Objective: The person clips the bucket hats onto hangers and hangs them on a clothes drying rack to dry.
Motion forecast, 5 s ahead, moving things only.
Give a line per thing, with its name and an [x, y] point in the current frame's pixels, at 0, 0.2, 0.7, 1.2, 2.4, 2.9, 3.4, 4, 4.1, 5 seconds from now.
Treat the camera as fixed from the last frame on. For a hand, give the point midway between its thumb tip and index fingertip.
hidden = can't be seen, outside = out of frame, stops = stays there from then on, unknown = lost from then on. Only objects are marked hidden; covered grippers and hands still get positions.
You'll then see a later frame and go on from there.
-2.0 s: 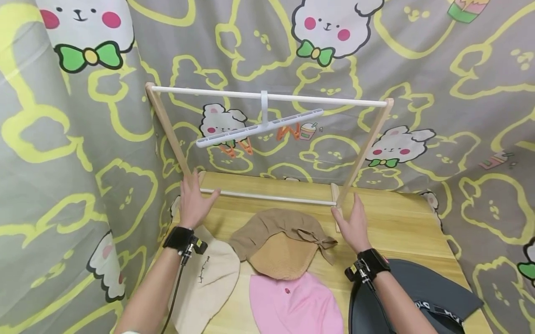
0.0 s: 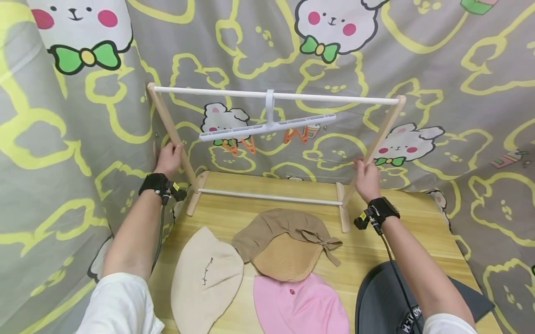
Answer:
wooden drying rack with white rails: [276, 96] [281, 96] [296, 98] [312, 98] [332, 101] [340, 100] stops
pale blue hanger with orange clips: [269, 127] [269, 127] [269, 127] [269, 127] [269, 127] [269, 127] [269, 127] [269, 127] [269, 127] [359, 133]
left hand: [179, 143] [183, 146] [196, 148] [206, 150] [222, 151] [226, 152] [225, 151] [272, 198] [286, 213] [311, 257]
right hand: [361, 160] [365, 161] [379, 163] [391, 166] [408, 168] [411, 170] [412, 169] [407, 153] [395, 148] [362, 147]

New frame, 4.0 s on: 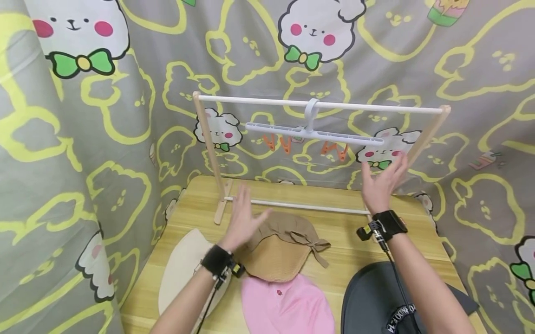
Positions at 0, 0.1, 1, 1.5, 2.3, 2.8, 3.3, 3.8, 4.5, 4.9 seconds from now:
brown bucket hat with bow: [280, 247] [280, 247] [272, 238] [272, 239] [269, 233] [281, 226] [292, 222] [298, 217] stops
left hand: [259, 198] [272, 212] [298, 258] [296, 252] [295, 246] [296, 230] [309, 214] [310, 194] [301, 191] [302, 190]
right hand: [387, 155] [375, 149] [343, 149] [337, 157] [335, 160] [336, 164] [331, 165] stops

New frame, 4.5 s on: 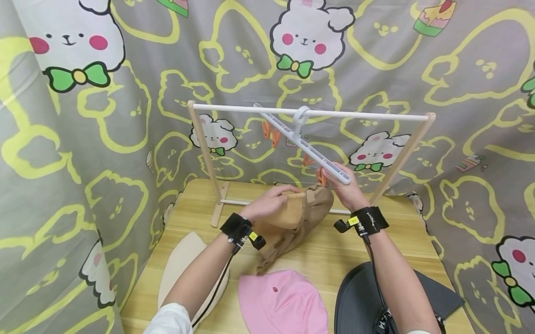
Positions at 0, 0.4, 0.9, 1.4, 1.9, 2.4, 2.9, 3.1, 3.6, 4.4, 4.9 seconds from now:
brown bucket hat with bow: [295, 219] [296, 219] [297, 217] [300, 217] [309, 219] [317, 217] [319, 221] [318, 222] [304, 225] stops
cream bucket hat: [187, 268] [187, 268] [187, 268] [187, 268] [187, 268] [187, 268] [187, 268] [187, 268] [187, 268] [195, 284] [195, 283]
left hand: [294, 196] [296, 195] [295, 191] [297, 191] [310, 193] [323, 193] [325, 194] [323, 198] [263, 221] [185, 242] [181, 254]
right hand: [322, 170] [323, 170] [322, 171] [323, 173] [330, 165] [339, 160] [347, 164] [344, 166] [316, 164] [315, 153] [313, 148]

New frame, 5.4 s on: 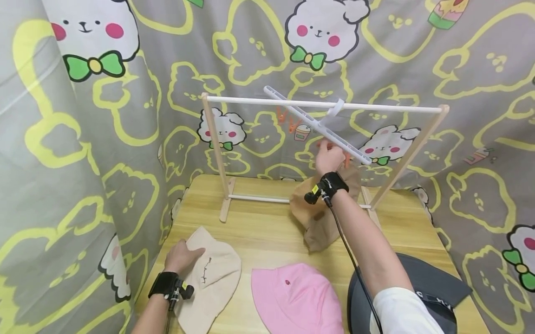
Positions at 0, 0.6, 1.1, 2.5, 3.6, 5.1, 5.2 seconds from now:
pale blue hanger with orange clips: [319, 126] [318, 133] [317, 133] [311, 133] [308, 134] [304, 134] [304, 134]
cream bucket hat: [210, 274] [211, 275] [214, 257] [271, 216] [288, 206] [297, 202] [298, 201]
left hand: [194, 250] [193, 245] [200, 223] [273, 184] [297, 174] [310, 165] [310, 165]
right hand: [324, 141] [323, 147] [325, 149] [320, 152] stops

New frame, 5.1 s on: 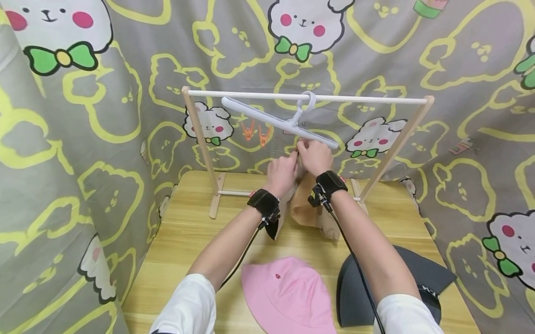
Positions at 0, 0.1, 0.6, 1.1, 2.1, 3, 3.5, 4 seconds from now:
cream bucket hat: [284, 197] [285, 197] [285, 197] [296, 177] stops
pink bucket hat: [287, 294] [287, 294] [287, 294] [287, 294] [283, 296] [282, 285] [279, 274] [274, 255]
left hand: [297, 159] [298, 159] [297, 163] [283, 154] [269, 128] [272, 132] [272, 136] [274, 137]
right hand: [304, 148] [304, 148] [304, 154] [289, 193] [264, 272] [270, 257] [272, 236] [273, 216]

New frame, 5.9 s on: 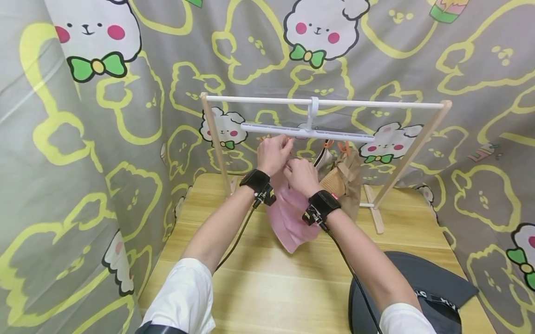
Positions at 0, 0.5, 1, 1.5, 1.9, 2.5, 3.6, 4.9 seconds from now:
pink bucket hat: [290, 210] [292, 203] [286, 201] [287, 193] [286, 191] [285, 184] stops
dark gray bucket hat: [412, 294] [412, 294] [412, 294] [412, 294] [412, 294] [412, 294] [411, 290] [394, 285]
left hand: [291, 144] [291, 144] [289, 145] [288, 145] [285, 148] [269, 137] stops
right hand: [291, 171] [293, 165] [291, 161] [290, 166] [293, 176] [325, 208] [366, 290] [364, 268]

